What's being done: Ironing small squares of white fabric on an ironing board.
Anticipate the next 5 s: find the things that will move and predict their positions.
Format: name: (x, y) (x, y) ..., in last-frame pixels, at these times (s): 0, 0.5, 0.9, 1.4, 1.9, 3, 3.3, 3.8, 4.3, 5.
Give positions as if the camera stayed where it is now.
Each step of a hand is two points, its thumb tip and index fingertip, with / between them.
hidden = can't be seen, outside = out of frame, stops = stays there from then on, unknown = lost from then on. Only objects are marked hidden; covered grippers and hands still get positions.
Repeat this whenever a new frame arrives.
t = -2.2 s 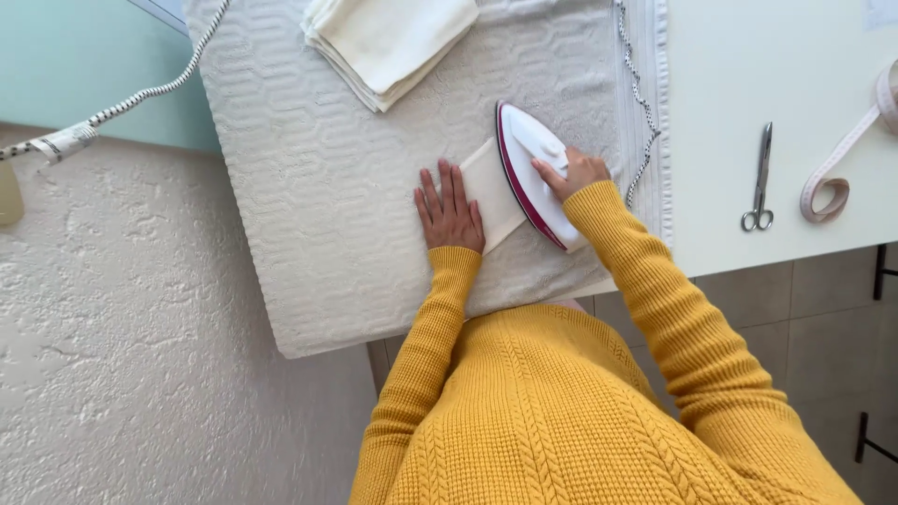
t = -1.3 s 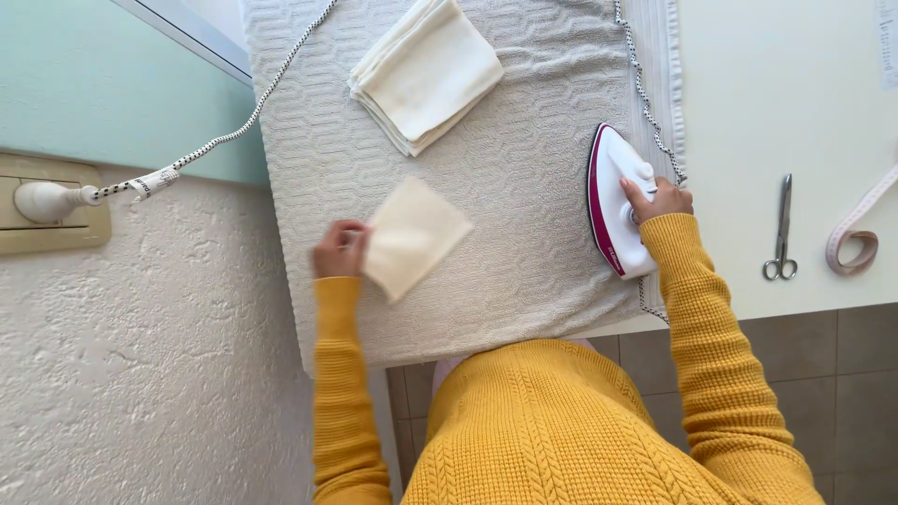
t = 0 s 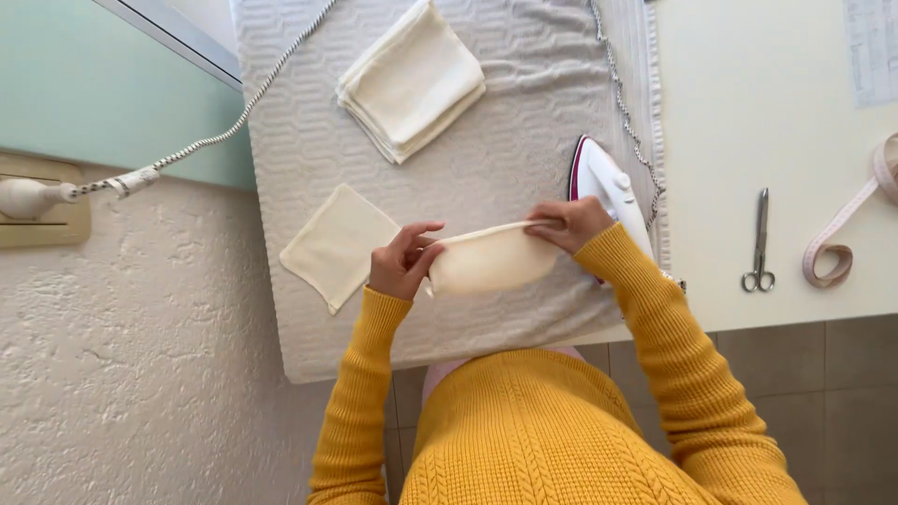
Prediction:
white and magenta iron: (608, 196) (608, 196) (587, 223) (533, 231) (513, 228) (467, 247) (468, 248) (461, 246) stops
small white fabric square: (491, 258) (492, 236) (494, 232) (490, 237) (475, 235) stops
left hand: (441, 246)/(437, 223) (437, 234)/(431, 228) (490, 250)/(494, 228) (478, 251)/(463, 218) (435, 258)/(426, 235) (433, 257)/(431, 259) (434, 268)/(431, 256) (427, 274)/(428, 262) stops
right hand: (529, 229)/(531, 219) (571, 179)/(576, 157) (579, 209)/(598, 211) (522, 216)/(550, 209) (503, 220)/(533, 213) (459, 243)/(489, 234) (461, 243)/(490, 235) (458, 242)/(488, 233) (451, 241)/(482, 232) (450, 237)/(481, 225)

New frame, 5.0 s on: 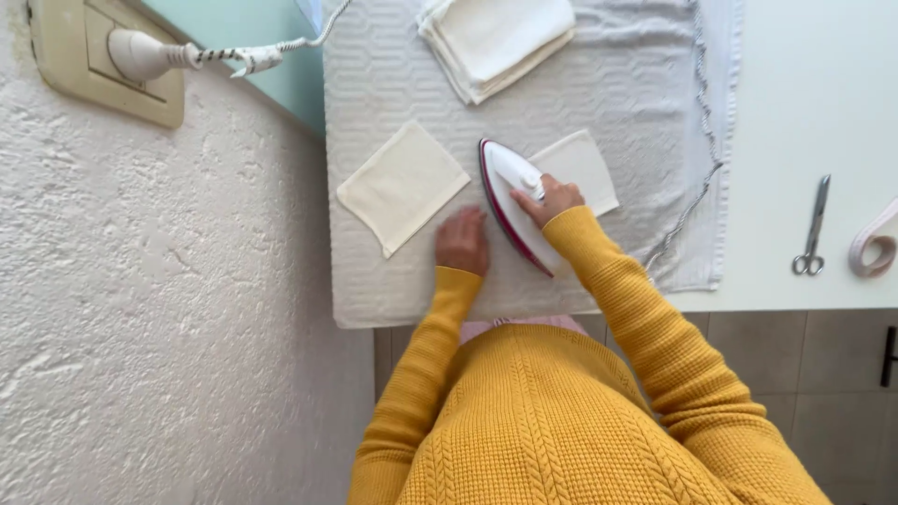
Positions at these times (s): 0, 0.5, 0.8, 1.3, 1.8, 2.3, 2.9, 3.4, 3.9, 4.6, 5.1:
left hand: (480, 226)/(478, 210) (441, 165)/(423, 129) (472, 198)/(457, 163) (468, 197)/(455, 162) (480, 211)/(466, 176) (486, 217)/(473, 180) stops

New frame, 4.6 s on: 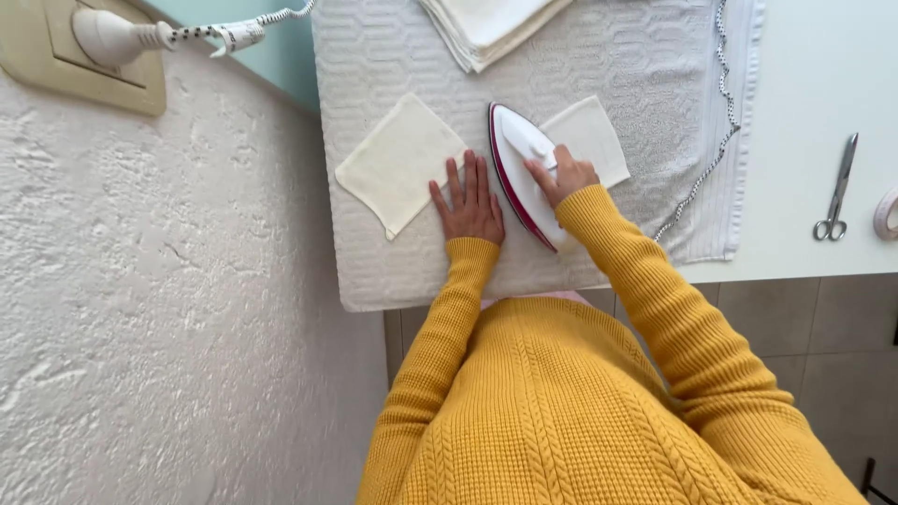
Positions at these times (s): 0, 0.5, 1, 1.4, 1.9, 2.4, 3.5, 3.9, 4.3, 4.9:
white and magenta iron: (529, 174) (532, 171) (542, 178) (544, 164) (554, 164) (566, 157) (577, 153) (584, 152) (584, 149) (591, 143)
left hand: (494, 199)/(478, 162) (495, 199)/(479, 161) (499, 197)/(478, 159) (511, 194)/(495, 156) (515, 191)/(496, 152) (522, 184)/(505, 142) (531, 177)/(516, 135) (537, 172)/(528, 130) stops
right hand: (528, 169)/(554, 167) (530, 163)/(556, 166) (540, 160)/(566, 160) (543, 152)/(569, 155) (553, 151)/(576, 155) (563, 138)/(588, 138) (575, 134)/(598, 135) (586, 138)/(607, 139) (585, 128)/(606, 136) (593, 128)/(615, 133)

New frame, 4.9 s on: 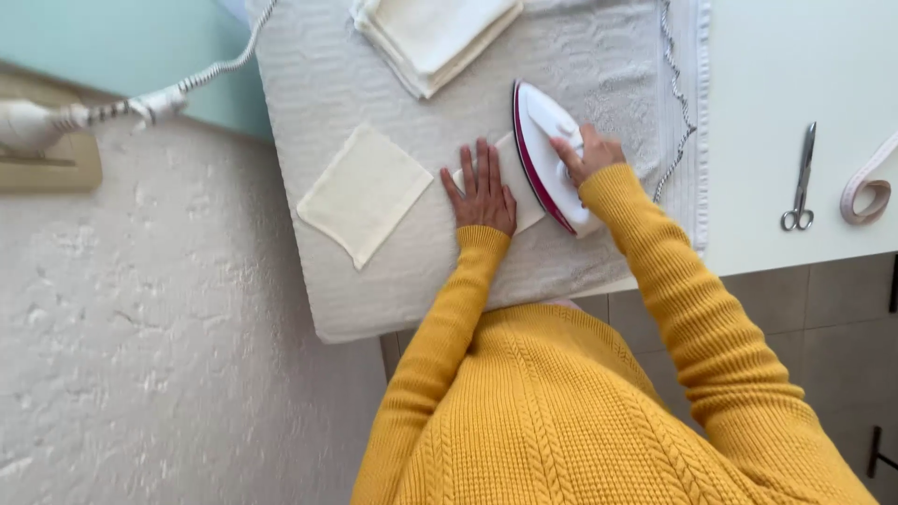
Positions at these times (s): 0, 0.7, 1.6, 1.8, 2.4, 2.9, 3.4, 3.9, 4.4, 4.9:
white and magenta iron: (554, 156) (560, 153) (570, 155) (570, 155) (573, 145) (603, 138) (560, 145) (486, 195) (489, 200) (495, 212)
left hand: (506, 190)/(489, 149) (507, 193)/(486, 152) (506, 191)/(485, 150) (506, 191)/(485, 150) (507, 193)/(486, 152) (505, 192)/(485, 151) (451, 245)/(439, 217) (454, 247)/(436, 214) (462, 243)/(443, 210) (465, 244)/(445, 210)
right hand: (553, 142)/(577, 143) (558, 140)/(580, 141) (566, 132)/(592, 127) (570, 133)/(592, 133) (575, 127)/(596, 128) (605, 115)/(628, 115) (560, 126)/(582, 125) (486, 190)/(516, 186) (485, 192)/(516, 188) (492, 204)/(520, 198)

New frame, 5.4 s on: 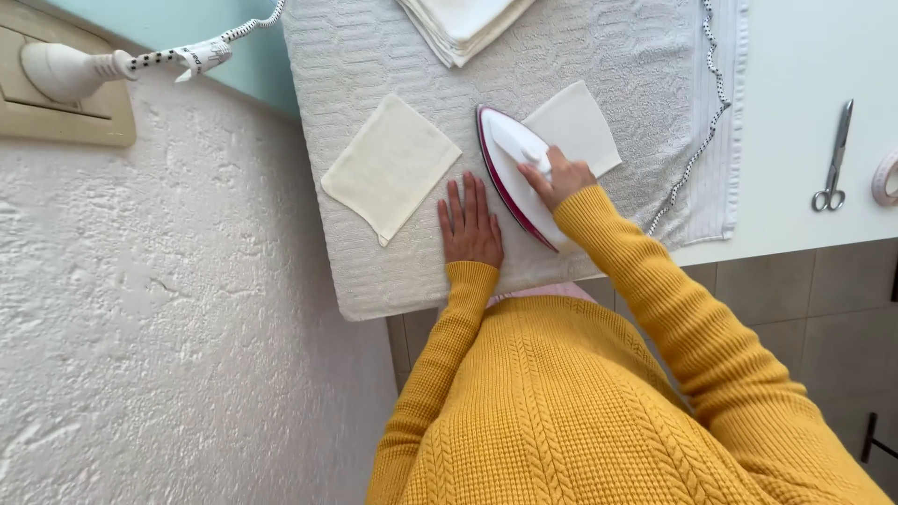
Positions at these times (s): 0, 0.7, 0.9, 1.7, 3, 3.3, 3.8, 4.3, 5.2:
white and magenta iron: (519, 175) (528, 181) (534, 165) (592, 130) (678, 102) (671, 104) (621, 126) (570, 148) (518, 193)
small white fabric square: (564, 135) (564, 135) (564, 135) (564, 135) (573, 164) (590, 165) (592, 162) (568, 160) (568, 160)
left hand: (493, 218)/(475, 181) (495, 218)/(475, 181) (496, 216)/(474, 180) (509, 174)/(483, 140) (537, 231)/(538, 222) (552, 154)/(527, 132) (570, 120)/(556, 98) (500, 176)/(481, 151) (482, 215)/(466, 188)
right hand: (520, 171)/(549, 166) (528, 164)/(555, 158) (538, 152)/(567, 148) (593, 111)/(616, 112) (624, 182)/(612, 184) (696, 99)/(731, 78) (630, 125)/(656, 120) (575, 143)/(599, 123) (520, 200)/(545, 179)

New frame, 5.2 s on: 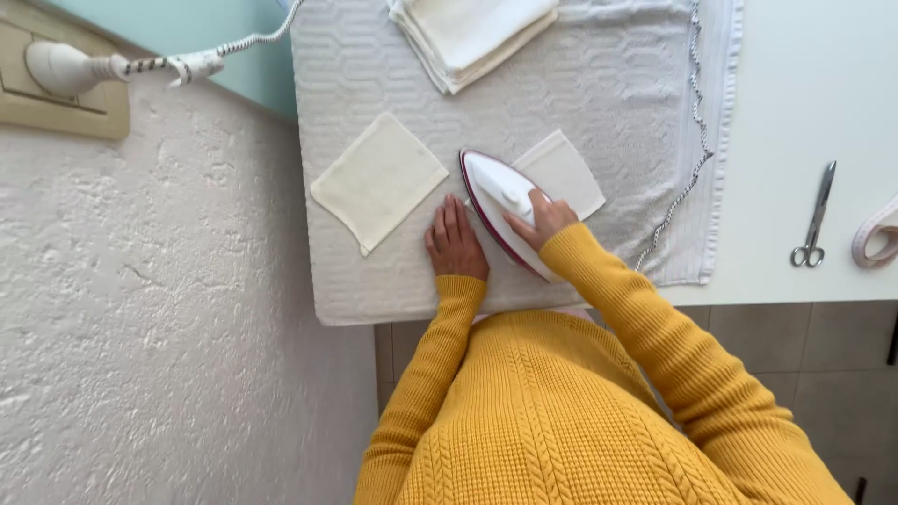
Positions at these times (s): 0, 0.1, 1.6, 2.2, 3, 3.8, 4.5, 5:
white and magenta iron: (505, 210) (496, 203) (512, 208) (514, 211) (516, 202) (523, 194) (527, 185) (528, 183)
left hand: (468, 229)/(454, 200) (467, 233)/(455, 203) (475, 229)/(461, 196) (472, 228)/(460, 198) (471, 230)/(461, 199) (499, 233)/(485, 199) (504, 235)/(483, 198) (502, 223)/(483, 186)
right hand: (506, 217)/(532, 200) (498, 209)/(524, 197) (515, 212)/(541, 197) (517, 213)/(542, 197) (521, 205)/(547, 186) (525, 197)/(552, 180) (528, 187)/(558, 177) (531, 185)/(562, 174)

